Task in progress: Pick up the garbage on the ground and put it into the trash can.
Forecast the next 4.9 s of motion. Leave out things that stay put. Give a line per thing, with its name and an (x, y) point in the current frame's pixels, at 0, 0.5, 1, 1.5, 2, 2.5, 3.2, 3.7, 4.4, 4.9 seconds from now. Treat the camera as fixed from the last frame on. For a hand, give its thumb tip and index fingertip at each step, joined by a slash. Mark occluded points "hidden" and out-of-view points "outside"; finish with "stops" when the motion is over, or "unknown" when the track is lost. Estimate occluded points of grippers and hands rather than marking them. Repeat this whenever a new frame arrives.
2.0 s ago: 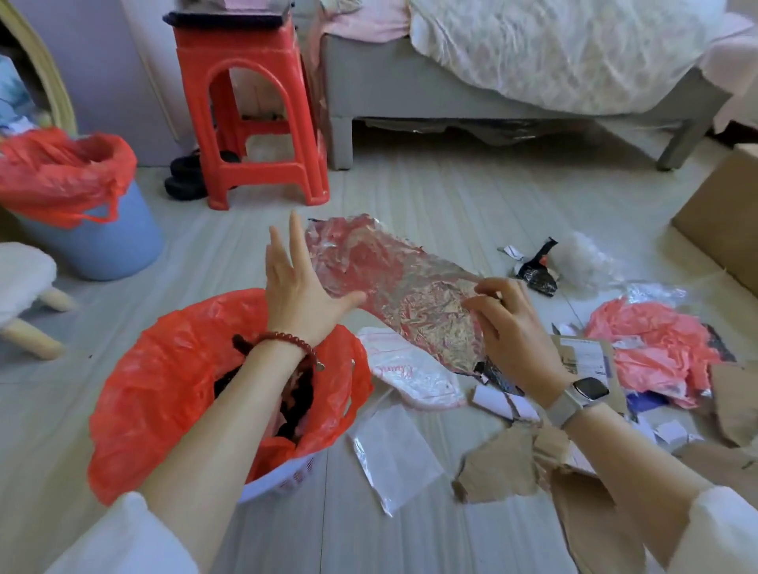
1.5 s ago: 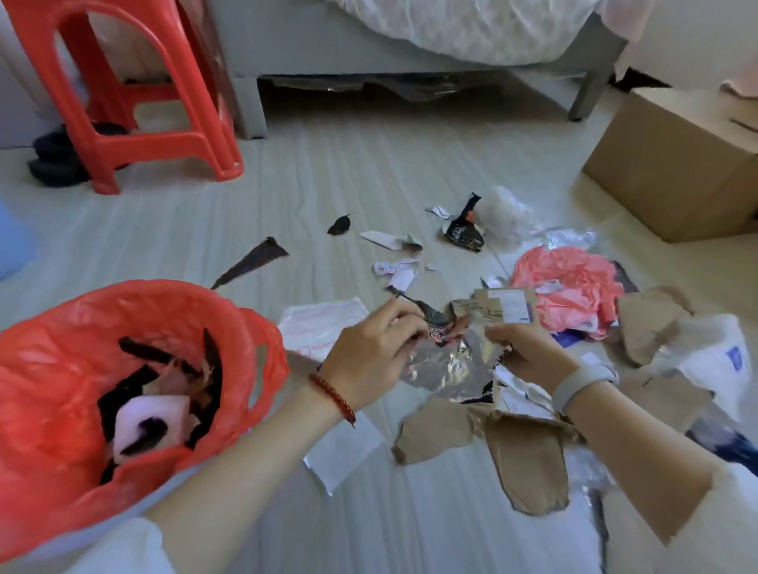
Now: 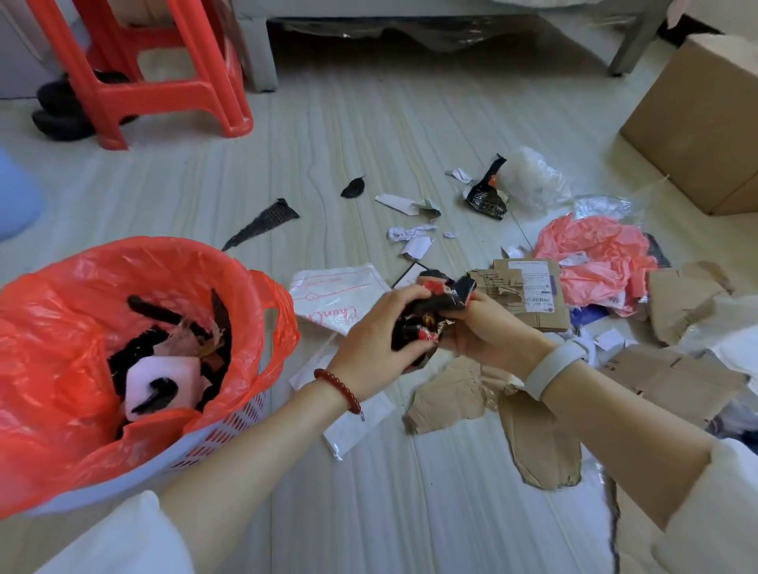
black and red foil wrapper: (429, 314) (405, 274) (158, 375) (178, 402) (195, 385) (195, 385) (195, 385) (195, 385) (195, 385) hidden
white bag with red print: (338, 296) (338, 296) (338, 296) (338, 296) (338, 296) (347, 308) (386, 302) (406, 262) (169, 347) (135, 409)
black mesh scrap: (440, 295) (440, 295) (440, 295) (440, 295) (440, 295) (434, 283) (458, 312) (511, 251) (165, 256) (171, 351)
folded white paper piece: (445, 329) (445, 329) (445, 329) (445, 329) (445, 329) (445, 329) (469, 319) (519, 275) (208, 297) (215, 335)
left hand: (430, 335)/(434, 295) (347, 288)/(363, 285) (32, 345)/(6, 303) (76, 312)/(52, 279) (378, 250)/(379, 232) (353, 347)/(358, 304) (389, 306)/(362, 292) (374, 271)/(377, 254) (187, 389)/(177, 326) (172, 405)/(158, 350)
right hand: (425, 308)/(410, 294) (416, 268)/(416, 239) (144, 369)/(134, 327) (163, 356)/(152, 338) (442, 269)/(429, 268) (437, 344)/(429, 287) (464, 323)/(461, 316) (509, 258)/(516, 255) (186, 272)/(178, 256) (197, 407)/(188, 364)

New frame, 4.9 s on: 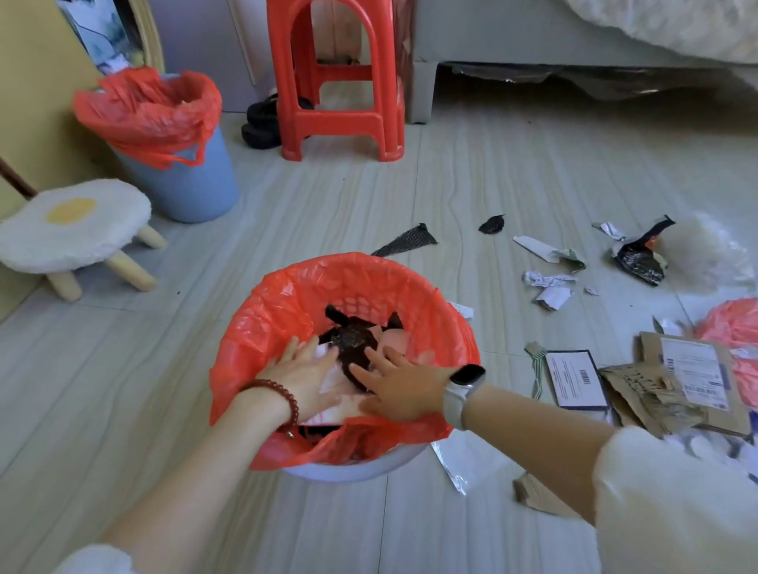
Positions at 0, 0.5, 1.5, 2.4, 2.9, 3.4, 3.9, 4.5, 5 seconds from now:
white bag with red print: (332, 391) (310, 392) stops
black mesh scrap: (353, 347) (371, 355) stops
folded white paper piece: (391, 343) (398, 363) hidden hidden hidden hidden hidden hidden hidden
black-edged white card: (574, 379) (574, 379) (590, 383) (722, 547) outside (749, 562) outside outside (667, 405)
green striped strip: (537, 367) (537, 367) (540, 386) hidden hidden hidden hidden hidden hidden
crumpled white tissue scraps: (730, 457) (730, 457) (730, 457) (714, 460) outside (701, 477) (756, 522) outside (722, 321)
small cardboard and paper scraps: hidden hidden hidden (656, 463) (656, 463) (653, 470) (652, 472) (599, 425) (604, 277)
left hand: (342, 393)/(333, 341) (416, 264)/(418, 250) (546, 390)/(546, 346) (620, 435)/(609, 417) (606, 431)/(609, 431) (648, 442)/(620, 439) (649, 480)/(632, 457) (610, 425)/(611, 416) (585, 273)/(583, 277)
right hand: (361, 401)/(353, 360) (471, 250)/(448, 248) (618, 402)/(612, 389) (678, 468)/(700, 459) outside (690, 474)/(684, 430) (695, 518)/(722, 518) (729, 534)/(732, 533) (682, 304)/(701, 326)

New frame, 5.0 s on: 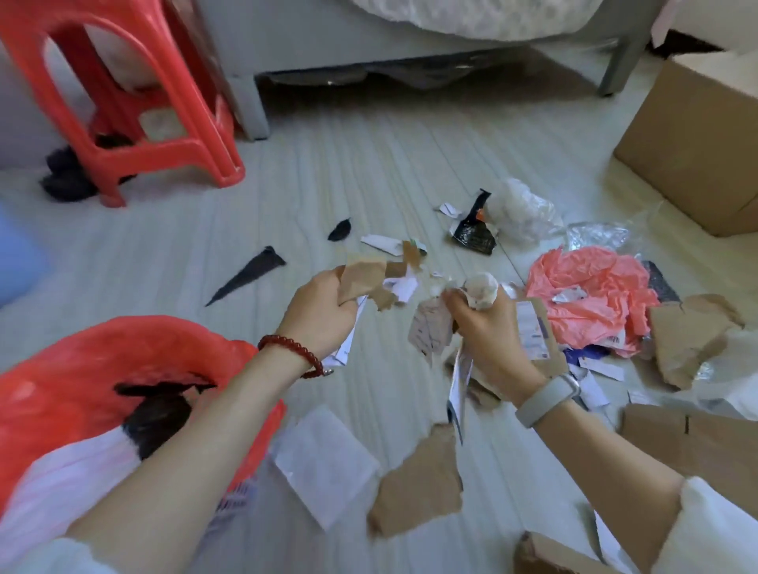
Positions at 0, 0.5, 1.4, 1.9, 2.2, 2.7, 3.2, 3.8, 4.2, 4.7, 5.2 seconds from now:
black-edged white card: (459, 391) (213, 392) (218, 414) (191, 436) (191, 436) hidden hidden hidden hidden hidden hidden
crumpled white tissue scraps: (462, 305) (124, 318) (123, 433) (65, 405) hidden hidden hidden hidden hidden hidden hidden
small cardboard and paper scraps: (373, 284) (147, 435) (179, 462) (196, 476) (196, 476) hidden hidden hidden hidden hidden hidden
small printed paper scraps: hidden hidden hidden hidden hidden (648, 556) (648, 556) (621, 534) (634, 569) outside outside
left hand: (345, 287)/(352, 290) (107, 454)/(117, 405) outside (171, 312)/(185, 288) (481, 361)/(491, 347) outside outside outside/(620, 531) outside outside outside
right hand: (444, 292)/(458, 311) (110, 313)/(124, 331) (124, 527)/(112, 472) (221, 345)/(225, 351) (560, 395)/(545, 405) outside outside outside outside outside outside

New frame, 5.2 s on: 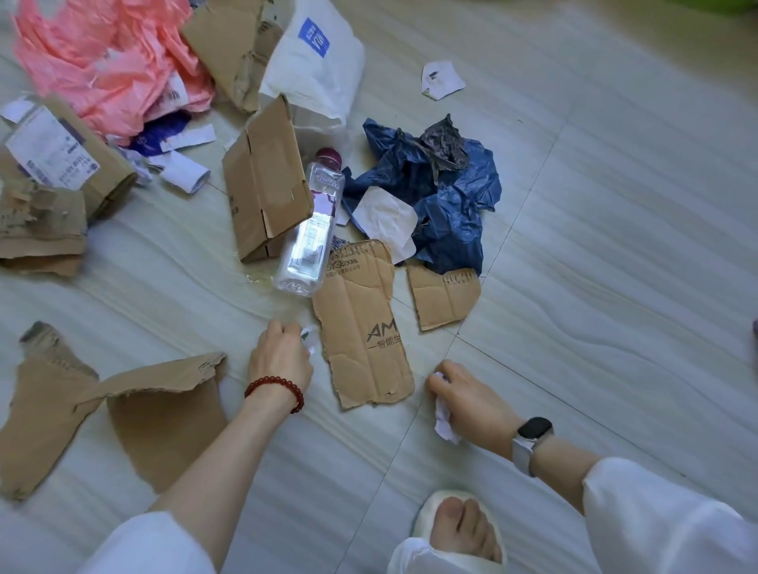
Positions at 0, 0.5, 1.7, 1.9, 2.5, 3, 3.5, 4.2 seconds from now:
crumpled white paper: (445, 414) (411, 256) (398, 262) (418, 239) (463, 206) (414, 288) (433, 295) (408, 289)
small printed paper scraps: (308, 338) (309, 235) (233, 298) (226, 304) (172, 282) (263, 244) (278, 267) (292, 288)
dark blue plastic bag: (432, 195) (432, 195) (432, 195) (444, 203) (414, 174) (386, 245) (400, 291) (392, 300)
left hand: (300, 343)/(295, 332) (302, 237)/(317, 194) (228, 315)/(220, 298) (216, 311)/(218, 306) (181, 275)/(186, 271) (296, 222)/(303, 219) (360, 318)/(385, 274) (368, 302)/(360, 240)
right hand: (443, 408)/(434, 387) (411, 253)/(414, 262) (387, 262)/(407, 261) (395, 239)/(422, 255) (456, 210)/(455, 201) (409, 278)/(386, 269) (440, 298)/(416, 278) (403, 284)/(390, 264)

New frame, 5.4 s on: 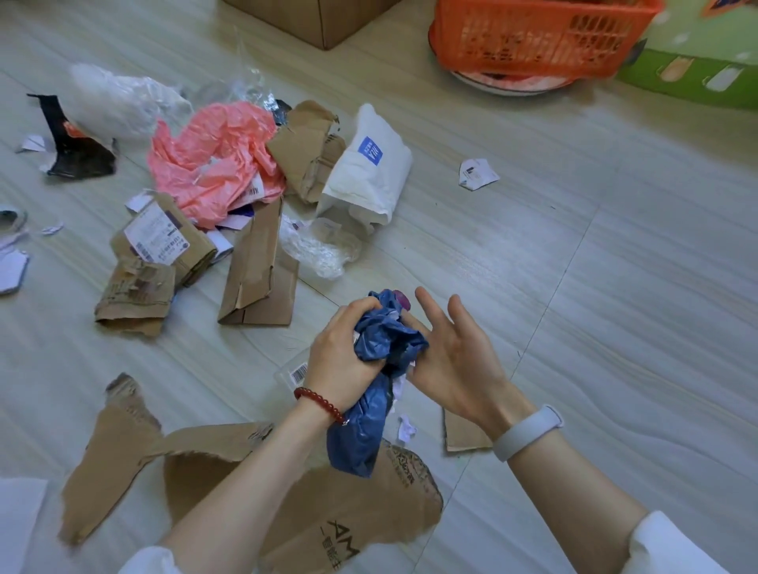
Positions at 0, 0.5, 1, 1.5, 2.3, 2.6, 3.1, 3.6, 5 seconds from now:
dark blue plastic bag: (373, 373) (280, 324) (250, 387) (270, 410) (278, 415) (279, 408) (287, 407) (255, 386) hidden
clear bottle with maroon cap: hidden (365, 334) (339, 314) stops
tiny white paper scrap: (357, 302) (357, 302) (357, 302) (357, 302) (364, 357) (361, 395) (376, 410) (359, 410) hidden
left hand: (394, 346)/(386, 301) (282, 275)/(266, 238) (244, 340)/(226, 315) (270, 362)/(252, 330) (278, 370)/(257, 335) (279, 371)/(258, 329) (282, 405)/(282, 350) (262, 369)/(242, 323) unknown
right hand: (447, 293)/(413, 289) (382, 348)/(376, 320) (375, 367)/(369, 321) (372, 349)/(381, 309) (405, 371)/(395, 346) (396, 375)/(400, 383) (399, 394)/(392, 377) (396, 433)/(383, 408) outside

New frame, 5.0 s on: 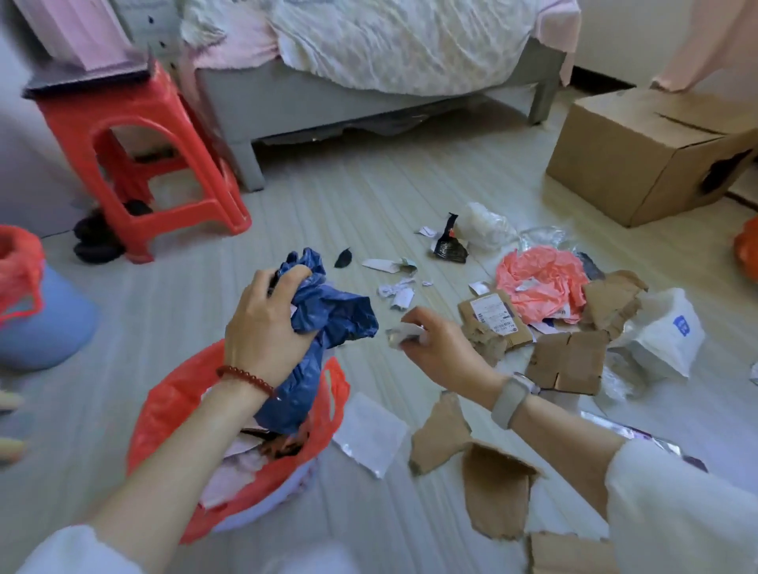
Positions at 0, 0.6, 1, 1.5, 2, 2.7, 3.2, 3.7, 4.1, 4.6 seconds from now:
white basket with red liner: (237, 444) (237, 444) (237, 444) (301, 431) (249, 408) (204, 378) stops
flat clear plastic pouch: (370, 433) (370, 433) (370, 433) (370, 433) (370, 433) (370, 433) (385, 411) (405, 342) (407, 347) (260, 275)
small white paper slip: (342, 338) (342, 338) (342, 338) (342, 338) (342, 338) (342, 338) (342, 338) (342, 337) (346, 358) (199, 345)
dark blue plastic bag: (310, 331) (225, 407) (271, 415) (217, 368) stops
left hand: (323, 317)/(316, 273) (200, 411)/(186, 367) (187, 426)/(174, 395) (182, 421)/(183, 401) (219, 433)/(206, 447) (310, 422)/(327, 410) (324, 418)/(332, 400) (346, 347)/(353, 329) (338, 358)/(344, 354) (182, 335)/(192, 333)
right hand: (411, 338)/(406, 334) (239, 436)/(228, 397) (265, 476)/(243, 451) (265, 392)/(258, 379) (300, 371)/(296, 334) (359, 437)/(347, 404) (397, 436)/(379, 421) (423, 355)/(408, 346) (421, 359)/(411, 349) (251, 305)/(250, 279)

